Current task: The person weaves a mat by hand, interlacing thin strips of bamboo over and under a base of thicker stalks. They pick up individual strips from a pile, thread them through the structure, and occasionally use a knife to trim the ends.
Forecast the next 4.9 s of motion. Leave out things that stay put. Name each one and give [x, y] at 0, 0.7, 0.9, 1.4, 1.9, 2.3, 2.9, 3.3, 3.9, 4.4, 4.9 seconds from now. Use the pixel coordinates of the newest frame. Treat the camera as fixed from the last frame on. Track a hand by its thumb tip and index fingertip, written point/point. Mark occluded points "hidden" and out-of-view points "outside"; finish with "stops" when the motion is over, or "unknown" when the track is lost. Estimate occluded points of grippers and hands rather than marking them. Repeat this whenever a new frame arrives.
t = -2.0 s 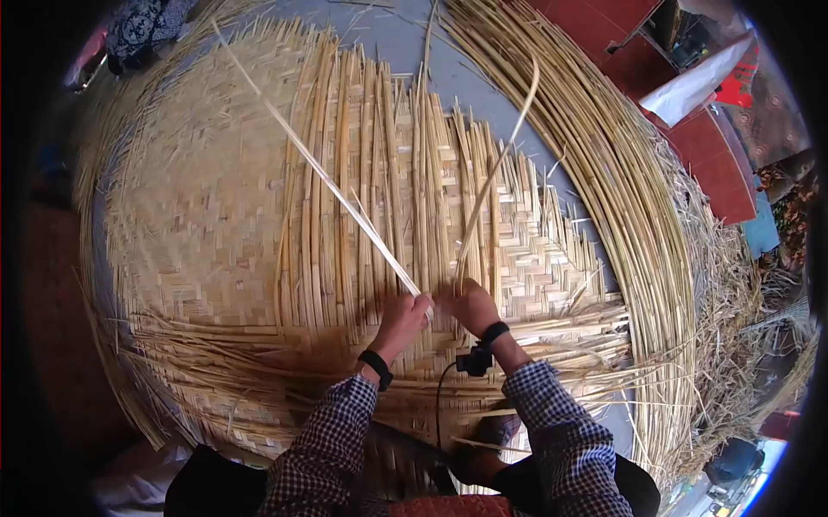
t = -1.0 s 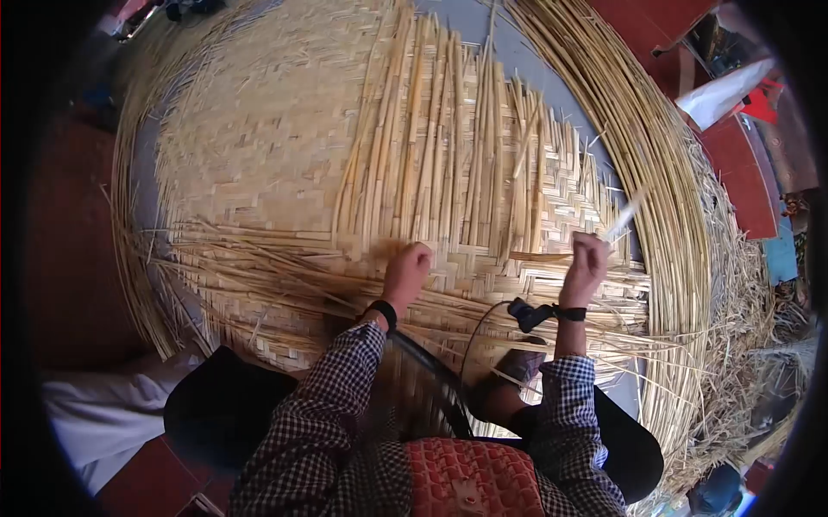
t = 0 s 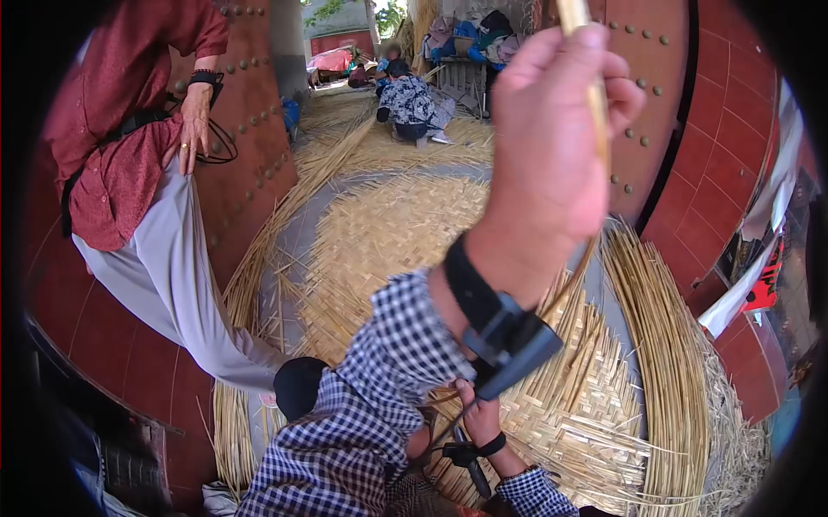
long flat bamboo strip: [595, 110] [397, 249] [406, 297] [466, 361] [473, 357] [473, 358] [440, 343] [448, 356] [628, 435] [623, 354] [612, 297]
left hand: [581, 29]/[594, 38] [415, 254]/[421, 250] [457, 339]/[458, 332] [475, 358]/[467, 358] [479, 354]/[480, 344] [477, 356]/[482, 349] [461, 352]/[464, 347] [431, 333]/[437, 334] [532, 412]/[542, 412] unknown
right hand: [457, 391]/[463, 369] [581, 388]/[584, 383] [569, 429]/[568, 429] [575, 440]/[581, 432] [565, 438]/[572, 432] [568, 426]/[574, 429] [547, 444]/[547, 449] [579, 436]/[579, 432] [525, 457]/[523, 449] unknown

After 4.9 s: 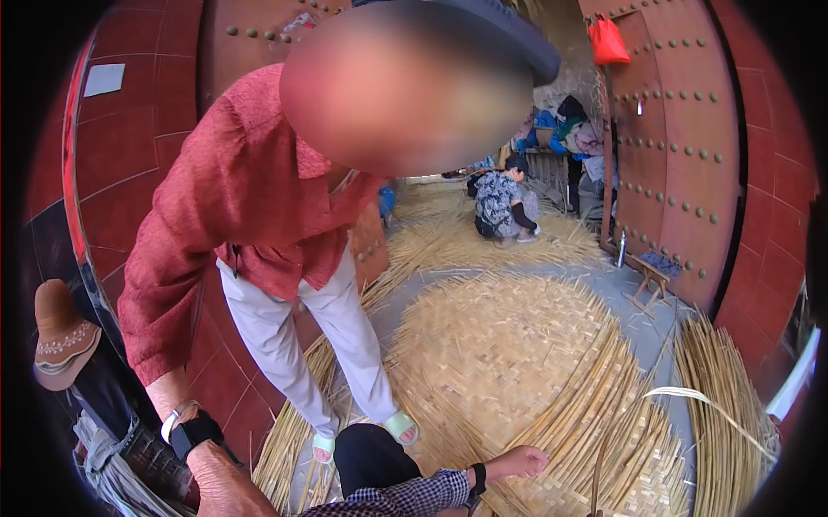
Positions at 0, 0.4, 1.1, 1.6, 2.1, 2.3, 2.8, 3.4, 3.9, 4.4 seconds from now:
long flat bamboo strip: [673, 392] [667, 394] [618, 451] [608, 445] [571, 417] [535, 434] [556, 467] [571, 448] [563, 447] [537, 449]
left hand: [542, 465]/[546, 464] [545, 461]/[548, 461] [558, 383]/[562, 383] [582, 442]/[573, 447] [582, 416]/[585, 416] [543, 423]/[541, 422] [590, 473]/[585, 471] [602, 448]/[603, 458] [604, 453]/[601, 463] [524, 454]/[522, 455]
right hand: outside outside [614, 494]/[618, 483] [601, 460]/[601, 459] [588, 459]/[591, 456] [596, 472]/[598, 472] [620, 491]/[622, 488] [622, 442]/[621, 449] [603, 463]/[606, 457] [624, 479]/[630, 475]

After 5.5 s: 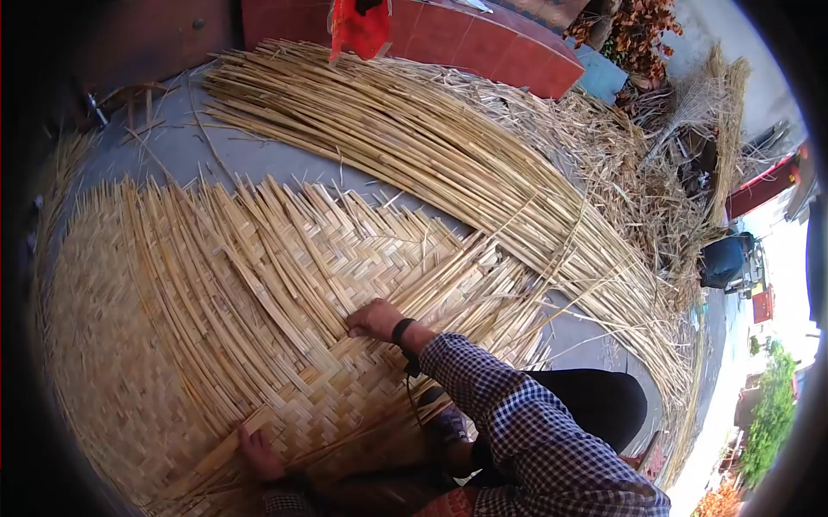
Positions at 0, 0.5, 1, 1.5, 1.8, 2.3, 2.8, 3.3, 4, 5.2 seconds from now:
long flat bamboo strip: [259, 420] [238, 439] [208, 378] [188, 350] [189, 339] [202, 472] [181, 351] [167, 370] [172, 406] [214, 461]
left hand: [257, 433]/[242, 419] [241, 428]/[239, 423] [187, 460]/[196, 447] [216, 402]/[211, 397] [230, 423]/[225, 405] [183, 491]/[187, 482] [189, 432]/[196, 427] [197, 427]/[199, 424] [190, 448]/[178, 433] outside
right hand: [351, 335]/[355, 328] [365, 328]/[358, 318] [256, 436]/[245, 427] [245, 419]/[244, 414] [245, 422]/[241, 417] [233, 443]/[219, 432] [225, 438]/[229, 439] [229, 447]/[228, 444] [227, 437]/[220, 438] [308, 405]/[296, 395]

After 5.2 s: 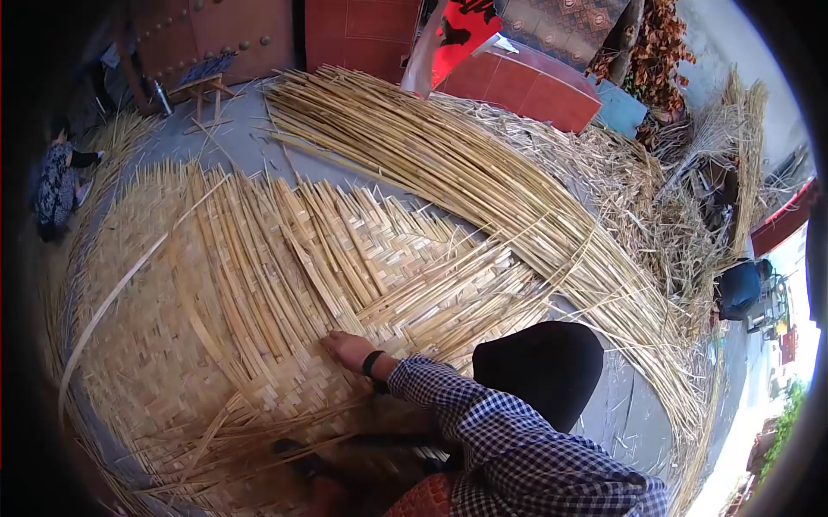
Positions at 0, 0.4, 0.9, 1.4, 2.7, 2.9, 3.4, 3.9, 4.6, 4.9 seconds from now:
thin bamboo strip: hidden hidden hidden hidden [337, 447] [316, 423] [291, 463] [317, 456] stops
left hand: [166, 503]/[175, 494] [158, 515]/outside [287, 383]/[259, 369] [301, 390]/[282, 376] [294, 464]/[298, 446] [188, 507]/[190, 490] [254, 468]/[255, 465] [279, 458]/[277, 457] [301, 456]/[297, 455] [302, 459]/[292, 449]
right hand: [332, 351]/[324, 343] [380, 303]/[371, 291] [369, 307]/[370, 303] [341, 352]/[333, 348] [357, 447]/[335, 440] [364, 422]/[346, 415] [326, 462]/[320, 454] [351, 450]/[355, 445] [341, 454]/[341, 452] [346, 452]/[346, 446]

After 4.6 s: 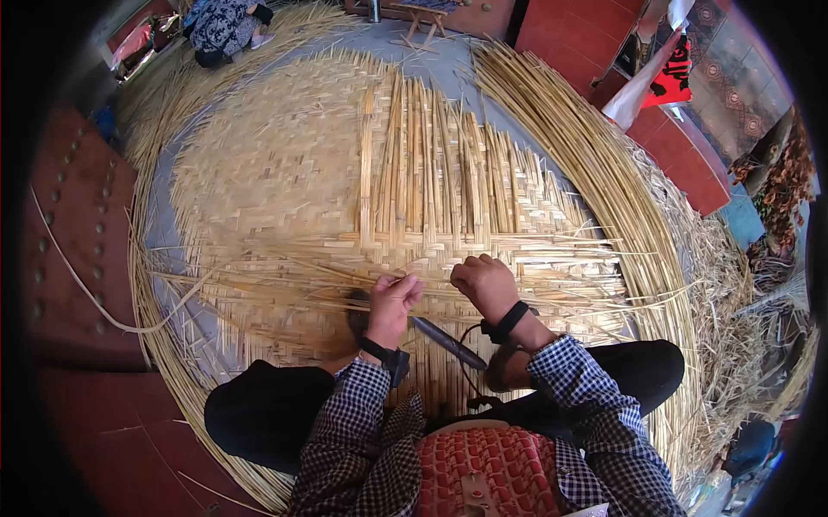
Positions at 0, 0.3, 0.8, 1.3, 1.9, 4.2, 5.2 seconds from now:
thin bamboo strip: [433, 279] [434, 279] [435, 279] [432, 287] [432, 289] hidden [492, 273]
right hand: [459, 283]/[461, 280] [459, 288]/[462, 283] [457, 284]/[461, 282] [451, 297]/[450, 294] [444, 299]/[446, 294] unknown

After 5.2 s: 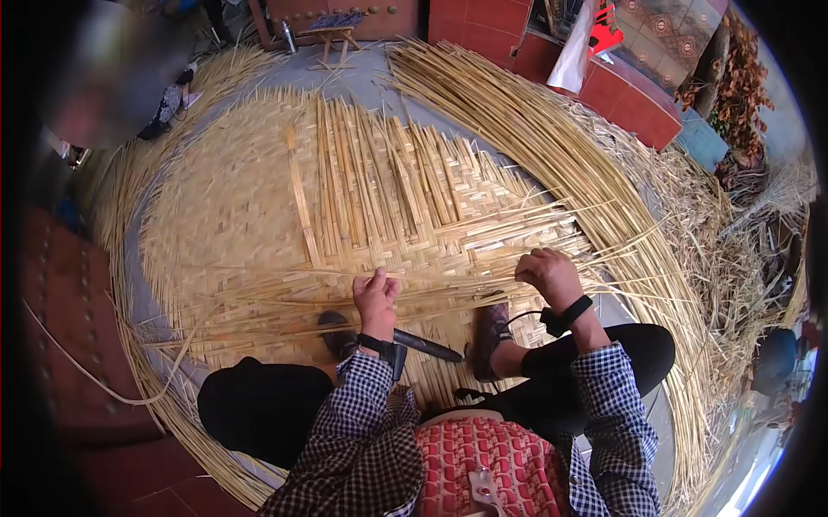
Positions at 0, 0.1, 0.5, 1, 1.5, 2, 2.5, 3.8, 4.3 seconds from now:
thin bamboo strip: [420, 269] [420, 266] [422, 272] [413, 274] [410, 269] [369, 267] [371, 277] [450, 302] hidden
left hand: [381, 269]/[375, 274] [377, 267]/[373, 269] [385, 273]/[380, 275] [380, 269]/[375, 273] [388, 264]/[384, 256] [335, 256]/[329, 253] [304, 258]/[296, 253] [428, 299]/[426, 295] unknown
right hand: [523, 277]/[525, 273] [521, 279]/[522, 274] [525, 275]/[525, 270] [517, 282]/[522, 273] [503, 290]/[505, 282] [502, 292]/[502, 272] [476, 303]/[477, 299] [462, 308]/[469, 301] unknown

